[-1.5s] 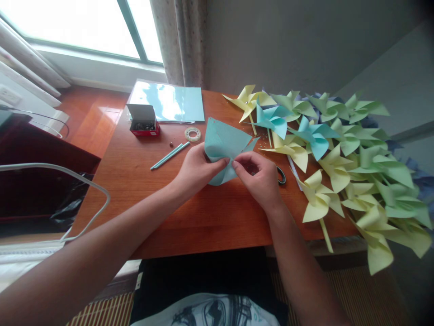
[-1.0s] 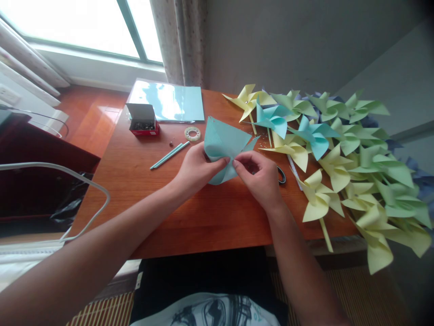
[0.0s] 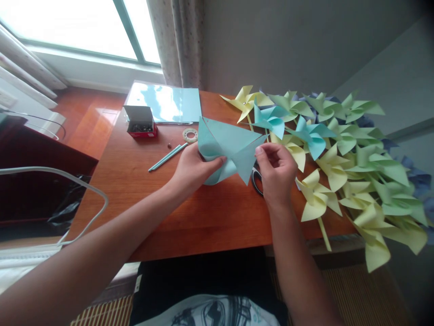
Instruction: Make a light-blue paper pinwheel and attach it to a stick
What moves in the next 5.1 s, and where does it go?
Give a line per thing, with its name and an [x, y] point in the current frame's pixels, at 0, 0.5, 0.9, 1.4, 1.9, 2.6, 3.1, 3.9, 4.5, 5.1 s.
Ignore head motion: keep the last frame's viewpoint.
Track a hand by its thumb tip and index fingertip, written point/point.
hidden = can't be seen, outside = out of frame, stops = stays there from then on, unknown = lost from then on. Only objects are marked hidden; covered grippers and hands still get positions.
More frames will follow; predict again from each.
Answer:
light-blue paper pinwheel: [229, 153] [229, 154] [221, 153] [220, 153] [221, 153] [223, 152] [230, 157] [231, 164] [227, 159] [227, 159]
left hand: [229, 159]/[223, 156] [228, 159]/[224, 155] [230, 160]/[226, 155] [232, 159]/[225, 152] [233, 158]/[225, 153] [232, 160]/[225, 152] [227, 165]/[224, 162] [226, 168]/[228, 165] [222, 165]/[221, 164] [231, 166]/[227, 159]
right hand: [259, 148]/[259, 151] [262, 149]/[263, 146] [236, 166]/[224, 163] [236, 166]/[224, 162] [237, 164]/[224, 161] [237, 164]/[226, 161] [248, 161]/[249, 141] [244, 160]/[244, 142] [234, 165]/[235, 161] [236, 162]/[237, 158]

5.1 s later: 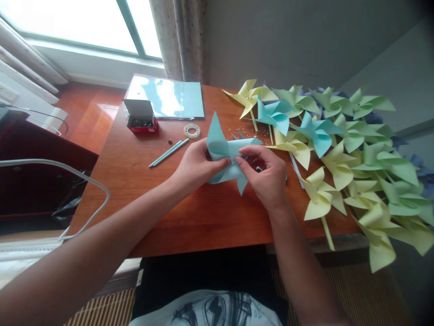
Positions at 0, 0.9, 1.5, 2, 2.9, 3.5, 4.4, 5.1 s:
light-blue paper pinwheel: [229, 155] [230, 152] [233, 154] [231, 154] [232, 154] [235, 155] [242, 161] [241, 161]
left hand: [232, 162]/[229, 155] [230, 156]/[222, 151] [234, 161]/[230, 158] [234, 161]/[232, 153] [234, 161]/[231, 156] [236, 161]/[229, 155] [240, 169]/[239, 158] [238, 166]/[235, 154]
right hand: [238, 158]/[239, 154] [251, 151]/[250, 154] [238, 158]/[242, 159] [236, 162]/[240, 157] [237, 160]/[251, 169] [251, 152]/[243, 164] [241, 169]/[243, 167] [240, 167]/[244, 167]

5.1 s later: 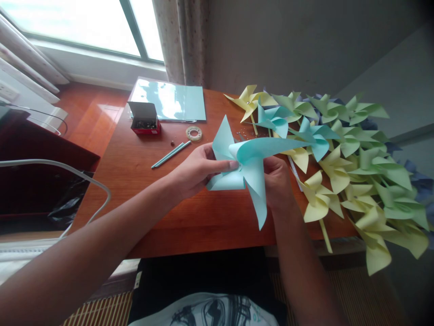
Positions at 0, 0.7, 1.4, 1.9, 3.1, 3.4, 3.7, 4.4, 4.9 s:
light-blue paper pinwheel: [243, 163] [240, 159] [226, 151] [228, 153] [231, 152] [234, 152] [236, 156] [250, 154] [252, 155]
left hand: [241, 168]/[237, 157] [240, 161]/[234, 157] [230, 155]/[224, 154] [233, 158]/[226, 160] [237, 157]/[227, 154] [237, 157]/[225, 157] [238, 161]/[231, 158] [209, 130]/[211, 131] [188, 144]/[184, 144]
right hand: [242, 169]/[245, 170] [243, 165]/[243, 162] [238, 160]/[236, 161] [238, 159]/[235, 162] [251, 154]/[251, 151] [252, 152]/[249, 147] [242, 163]/[242, 153] [255, 153]/[256, 148] [257, 154]/[257, 147]

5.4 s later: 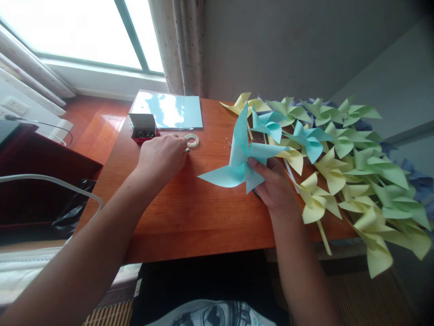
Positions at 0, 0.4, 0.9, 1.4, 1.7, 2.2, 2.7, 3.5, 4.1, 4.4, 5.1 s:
light-blue paper pinwheel: [244, 160] [246, 161] [260, 162] [259, 163] [259, 162] [258, 163] [257, 163] [258, 163] [241, 180] [232, 195] [235, 192]
light-blue paper stick: hidden [191, 167] [218, 172] [220, 173] [219, 175] [216, 174] [214, 169] [217, 171] [212, 171] [213, 170] [212, 174]
left hand: [185, 150]/[181, 152] [200, 156]/[201, 156] [227, 159]/[223, 154] [232, 162]/[224, 156] [233, 165]/[225, 157] [234, 166]/[225, 158] [233, 160]/[232, 159] [231, 158]/[233, 165] [230, 155]/[229, 160] [232, 157]/[228, 162] [232, 160]/[229, 164]
right hand: [249, 160]/[249, 154] [251, 160]/[251, 152] [260, 163]/[258, 160] [260, 163]/[256, 160] [258, 163]/[255, 159] [258, 163]/[255, 161] [256, 164]/[254, 159] [257, 165]/[256, 158] [241, 183]/[244, 177] [231, 188]/[225, 186] [235, 184]/[226, 182]

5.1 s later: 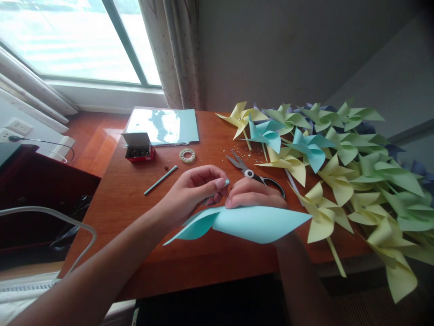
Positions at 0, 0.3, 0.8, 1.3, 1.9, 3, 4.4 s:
light-blue paper pinwheel: [234, 222] [231, 220] [228, 219] [227, 219] [227, 219] [224, 219] [238, 216]
light-blue paper stick: [208, 200] [211, 196] [210, 194] [210, 191] [211, 189] hidden [218, 203]
left hand: [229, 182]/[226, 186] [228, 183]/[229, 186] [226, 177]/[225, 186] [223, 174]/[224, 190] [227, 178]/[227, 186] [222, 179]/[226, 188] [232, 194]/[230, 192]
right hand: [233, 210]/[222, 211] [231, 210]/[222, 211] [228, 211]/[220, 214] [227, 211]/[220, 214] [225, 213]/[222, 216] [225, 213]/[220, 217] [240, 203]/[230, 204]

